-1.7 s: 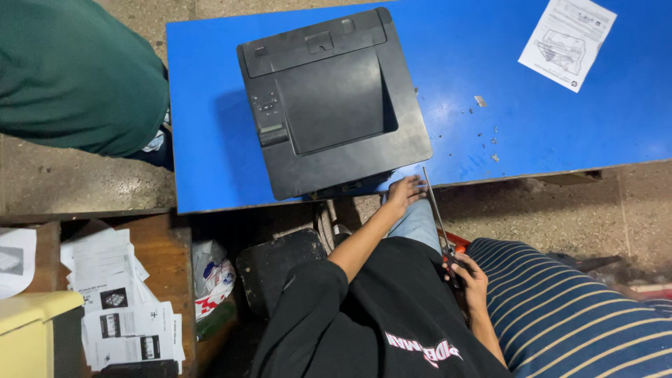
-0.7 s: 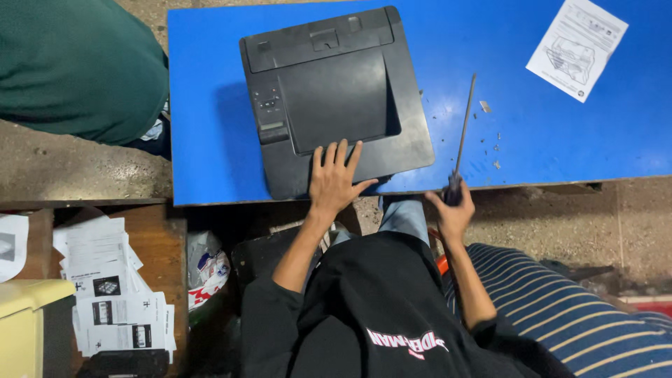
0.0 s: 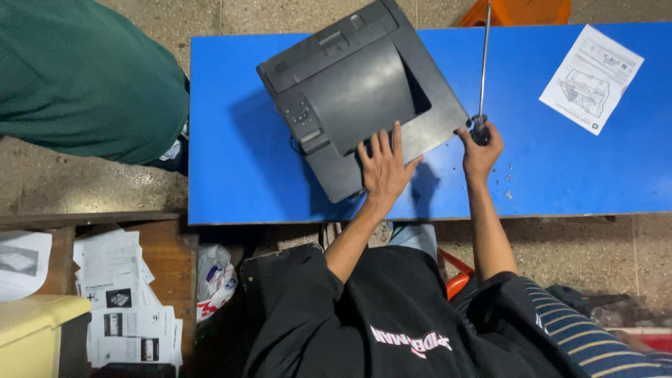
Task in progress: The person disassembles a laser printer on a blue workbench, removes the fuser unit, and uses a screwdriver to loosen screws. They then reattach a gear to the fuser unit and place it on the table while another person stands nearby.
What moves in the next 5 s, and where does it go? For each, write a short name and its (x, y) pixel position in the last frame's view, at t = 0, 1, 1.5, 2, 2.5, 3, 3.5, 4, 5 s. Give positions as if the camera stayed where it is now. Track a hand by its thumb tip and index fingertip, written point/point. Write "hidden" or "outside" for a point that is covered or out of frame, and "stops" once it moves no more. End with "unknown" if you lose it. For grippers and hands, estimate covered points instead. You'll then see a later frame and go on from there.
long screwdriver: (483, 71) (381, 242) (378, 242) (377, 250) (374, 251) (374, 246) (371, 244) (370, 240) (372, 249)
left hand: (423, 158)/(394, 121) (343, 195)/(357, 193) (342, 193)/(356, 191) (345, 194)/(356, 193) (357, 206)/(362, 202) (364, 213)/(368, 212) (367, 215)/(368, 214) (365, 213)/(365, 210) (355, 225)/(359, 213)
right hand: (459, 128)/(474, 125) (405, 269)/(401, 253) (398, 269)/(392, 253) (400, 265)/(387, 277) (396, 282)/(391, 255) (396, 286)/(398, 268) (389, 282)/(387, 264) (395, 274)/(392, 257) (406, 265)/(391, 256)

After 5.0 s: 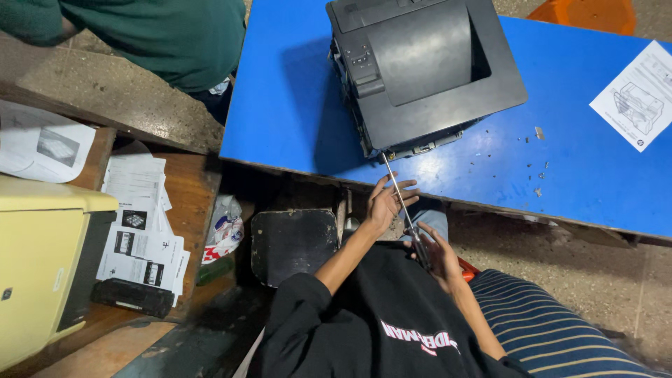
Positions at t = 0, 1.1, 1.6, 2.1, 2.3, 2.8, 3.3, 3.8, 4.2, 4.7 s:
dark grey laser printer: (423, 65) (423, 65) (423, 65) (423, 65) (423, 65) (423, 65) (420, 63) (421, 53) (428, 53) (430, 53)
long screwdriver: (405, 210) (407, 202) (431, 216) (471, 201) (459, 192) (502, 167) (503, 157) stops
left hand: (393, 185)/(397, 175) (381, 153)/(385, 152) (379, 152)/(387, 152) (380, 153)/(389, 151) (379, 153)/(389, 151) (341, 158)/(348, 161) (325, 138)/(322, 138) (435, 125)/(422, 95) (440, 122)/(423, 96) (423, 110)/(421, 95)
right hand: (433, 233)/(418, 225) (424, 243)/(424, 227) (441, 242)/(444, 227) (471, 227)/(478, 214) (465, 215)/(472, 205) (492, 185)/(508, 178) (428, 130)/(426, 131) (429, 128)/(421, 120) (431, 125)/(432, 117) (435, 121)/(434, 115)

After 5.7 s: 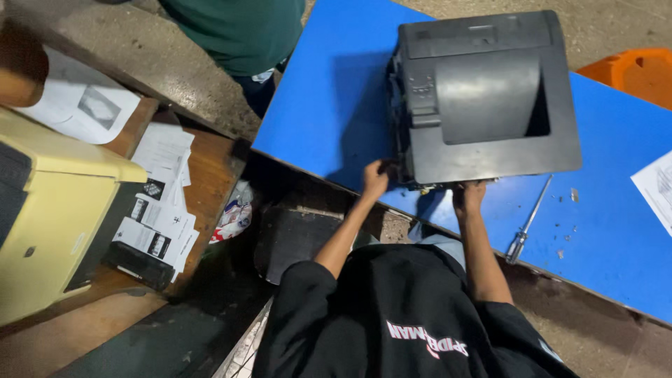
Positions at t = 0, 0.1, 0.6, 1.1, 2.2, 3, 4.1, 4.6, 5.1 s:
dark grey laser printer: (481, 103) (482, 100) (473, 91) (470, 90) (456, 81) stops
left hand: (396, 162)/(396, 157) (403, 164)/(402, 158) (407, 162)/(408, 151) (412, 159)/(412, 149) (409, 164)/(403, 151) (412, 163)/(407, 156) (416, 164)/(408, 159) (415, 163)/(409, 141) (407, 166)/(407, 147)
right hand: (462, 171)/(477, 160) (464, 168)/(476, 157) (460, 164)/(467, 153) (458, 162)/(465, 152) (402, 147)/(401, 147) (401, 144)/(400, 141) (408, 146)/(405, 142) (405, 147)/(403, 142) (409, 160)/(411, 136)

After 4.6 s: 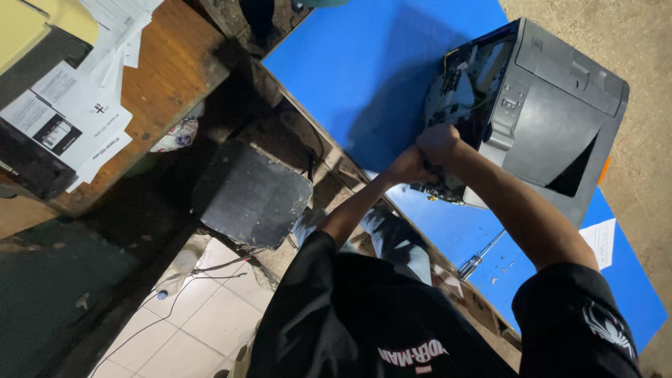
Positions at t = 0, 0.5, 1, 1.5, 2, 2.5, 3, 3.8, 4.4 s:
small white gear: hidden hidden hidden hidden (427, 215) (423, 212) (409, 193) (396, 164) (396, 164)
left hand: (439, 179)/(443, 152) (430, 177)/(438, 157) (417, 177)/(421, 177) (422, 196)/(426, 192) (426, 214)/(430, 211) (421, 214)/(425, 214) (400, 189)/(408, 186) (402, 230)/(422, 220) (395, 215)/(406, 215)
right hand: (431, 154)/(430, 147) (467, 187)/(490, 166) (447, 198)/(477, 187) (428, 223)/(437, 232) (417, 226)/(430, 226) (414, 226)/(420, 226) (397, 217)/(401, 223) (403, 242)/(411, 246) (403, 221)/(408, 222)

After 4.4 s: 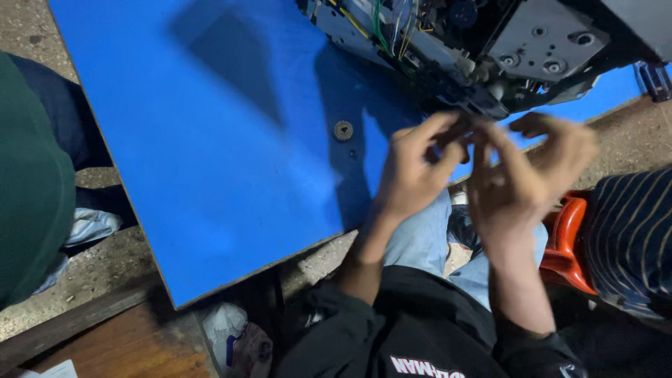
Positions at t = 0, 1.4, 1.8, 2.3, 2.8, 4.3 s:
dark grey laser printer: (499, 29) outside outside (464, 2) (461, 105) (461, 105)
fuser unit with roller: hidden hidden hidden (466, 59) (434, 59) (466, 102)
small black gear: (454, 134) (290, 158) stops
left hand: (460, 141)/(467, 117) (503, 88)/(501, 43) (473, 92)/(468, 46) (386, 76)/(369, 39) (368, 127)/(335, 120) (401, 142)/(383, 134)
right hand: (478, 129)/(485, 120) (488, 40)/(494, 36) (493, 46)/(480, 34) (431, 59)/(429, 52) (501, 30)/outside (565, 131)/(568, 132)

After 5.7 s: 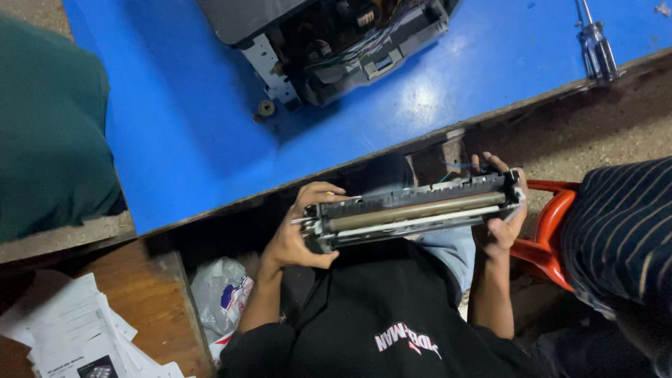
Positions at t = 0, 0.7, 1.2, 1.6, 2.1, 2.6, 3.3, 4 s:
fuser unit with roller: (415, 212) (422, 226) (427, 221) (422, 220) (423, 218) (426, 217) (420, 217) (383, 232)
left hand: (336, 253)/(333, 197) (341, 265)/(332, 222) (354, 256)/(343, 218) (361, 256)/(350, 221) (363, 255)/(350, 220) (366, 254)/(351, 219) (363, 257)/(347, 223) (320, 251)/(308, 214)
right hand: (493, 222)/(509, 167) (489, 234)/(525, 194) (491, 226)/(522, 179) (442, 242)/(464, 196) (421, 228)/(437, 182) (446, 232)/(464, 188) (461, 230)/(495, 190) (492, 232)/(477, 197)

